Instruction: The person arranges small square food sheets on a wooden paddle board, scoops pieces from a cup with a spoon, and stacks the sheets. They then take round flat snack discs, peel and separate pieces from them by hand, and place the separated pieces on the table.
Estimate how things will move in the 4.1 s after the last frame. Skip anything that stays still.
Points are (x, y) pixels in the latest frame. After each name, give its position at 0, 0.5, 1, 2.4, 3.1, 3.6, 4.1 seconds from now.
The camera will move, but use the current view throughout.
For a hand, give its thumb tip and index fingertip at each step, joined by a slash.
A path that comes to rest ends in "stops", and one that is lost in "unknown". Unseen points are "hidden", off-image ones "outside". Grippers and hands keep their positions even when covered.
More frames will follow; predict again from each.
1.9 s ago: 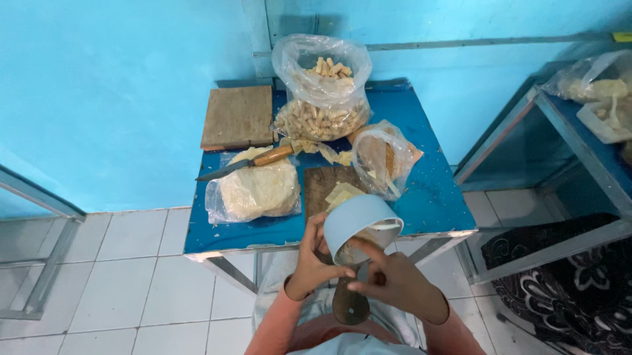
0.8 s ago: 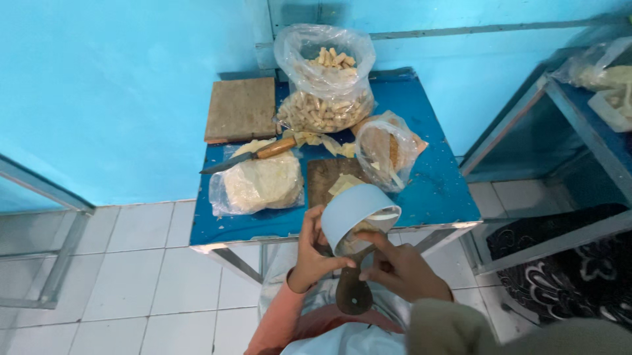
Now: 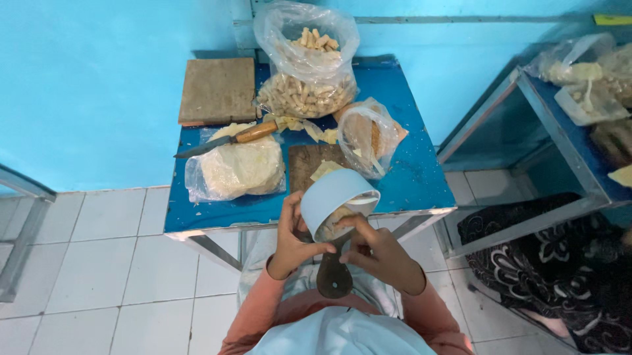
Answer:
light blue plastic cup: (339, 203) (346, 198) (355, 198) (357, 207) (351, 213) stops
left hand: (333, 251)/(304, 194) (343, 245)/(313, 189) (350, 246)/(324, 189) (349, 260)/(324, 197) (340, 264)/(312, 200) (338, 272)/(309, 207) (338, 268)/(311, 205)
right hand: (341, 260)/(337, 223) (353, 253)/(347, 216) (356, 252)/(346, 215) (360, 265)/(355, 228) (349, 276)/(344, 233) (346, 282)/(346, 233) (344, 277)/(348, 226)

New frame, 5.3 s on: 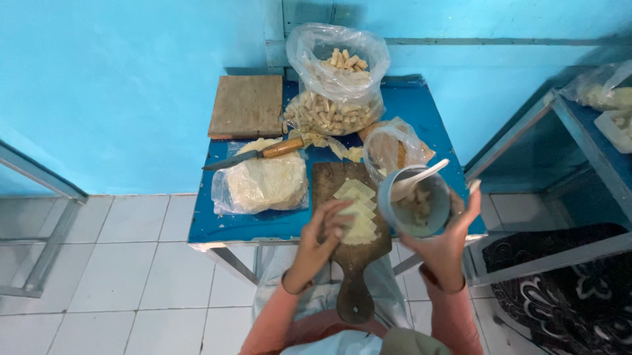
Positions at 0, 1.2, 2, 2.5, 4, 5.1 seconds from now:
light blue plastic cup: (415, 201) (434, 202) stops
left hand: (343, 231)/(341, 203) (350, 244)/(349, 230) stops
right hand: (396, 227)/(475, 187) (370, 227)/(354, 220) (365, 232)/(362, 213) (368, 224)/(359, 213) (361, 220)/(356, 201) (360, 210)/(356, 196)

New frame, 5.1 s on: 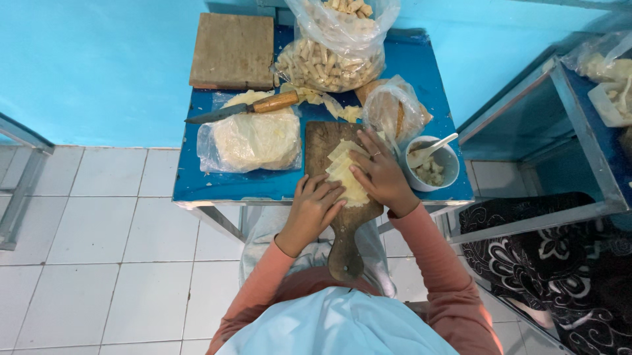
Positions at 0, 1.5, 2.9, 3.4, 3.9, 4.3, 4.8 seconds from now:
white plastic filling spoon: hidden (395, 146) (403, 141) (418, 144) (366, 192) (363, 192) (375, 179)
left hand: (343, 203)/(342, 189) (342, 203)/(340, 189) (335, 199)/(330, 183) (333, 207)/(321, 199) (333, 198)/(327, 189) (335, 193)/(330, 187) (338, 194)/(338, 189)
right hand: (354, 168)/(351, 153) (413, 166)/(477, 122) (417, 140)/(429, 119) (443, 147)/(461, 127) (392, 193)/(403, 175) (392, 198)/(402, 189) (406, 183)/(420, 171)

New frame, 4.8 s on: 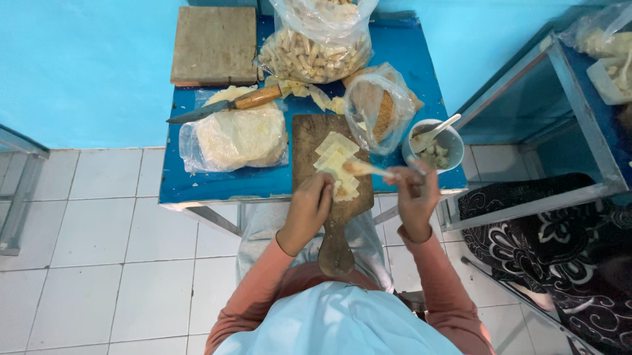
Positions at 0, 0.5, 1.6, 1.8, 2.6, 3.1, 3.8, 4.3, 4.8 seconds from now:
white plastic filling spoon: (368, 170) (380, 137) (380, 137) (380, 137) (380, 137) (380, 137) (380, 137) (380, 137) hidden
pale yellow square pastry sheet: (344, 188) (345, 189) (339, 191) (337, 192) (338, 184) (338, 185) (336, 176) (335, 167) (355, 157)
left hand: (329, 187)/(330, 182) (333, 197)/(338, 189) (332, 198)/(335, 190) (332, 199)/(335, 191) (332, 187)/(334, 182) (331, 191)/(332, 185) (330, 181)/(330, 172) (330, 173)/(327, 162) (347, 167)/(339, 142)
right hand: (399, 172)/(412, 159) (382, 160)/(393, 140) (343, 200)/(353, 174) (347, 203)/(345, 179) (342, 187)/(346, 164) (342, 189)/(342, 159) (340, 181)/(338, 159) (341, 176)/(337, 156) (357, 162)/(370, 135)

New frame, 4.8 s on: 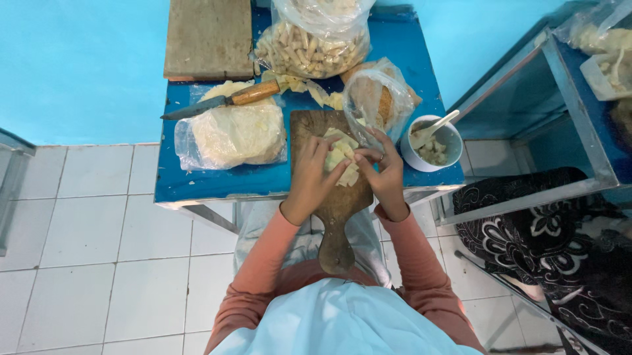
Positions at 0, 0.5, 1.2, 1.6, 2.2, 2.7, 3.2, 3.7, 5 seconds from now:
white plastic filling spoon: hidden hidden hidden (387, 115) (398, 124) (367, 163) (343, 182) (378, 135) (378, 135)
pale yellow square pastry sheet: (346, 176) (346, 176) (346, 176) (339, 182) (337, 181) (336, 181) (336, 183) (339, 182) (333, 182)
left hand: (348, 163)/(339, 138) (326, 176)/(312, 162) (329, 176)/(320, 169) (323, 183)/(319, 167) (322, 186)/(315, 180) (321, 183)/(312, 171) (322, 177)/(314, 172) (327, 183)/(325, 179) (329, 187)/(330, 181)
right hand: (357, 158)/(370, 130) (378, 103)/(370, 76) (382, 138)/(388, 113) (393, 117)/(395, 99) (420, 117)/(432, 101) (395, 156)/(405, 138) (369, 198)/(372, 197) (399, 142)/(415, 119) (343, 196)/(341, 172)

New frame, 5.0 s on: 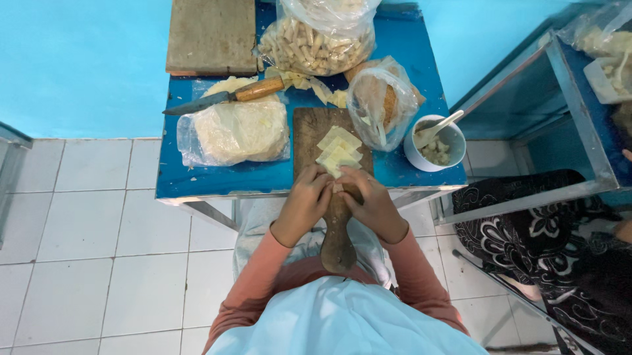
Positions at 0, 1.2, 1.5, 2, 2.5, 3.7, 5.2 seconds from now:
white plastic filling spoon: (380, 135) (380, 135) (380, 135) (380, 135) (380, 135) hidden (398, 124)
left hand: (331, 186)/(332, 180) (328, 186)/(329, 181) (328, 185)/(329, 178) (326, 178)/(328, 174) (325, 174)/(327, 169) (327, 165)/(309, 141) (319, 175)/(317, 172)
right hand: (345, 195)/(344, 171) (341, 185)/(343, 164) (340, 181)/(339, 158) (339, 178)/(338, 152) (341, 173)/(335, 150) (365, 154)/(354, 114) (411, 120)/(417, 96)

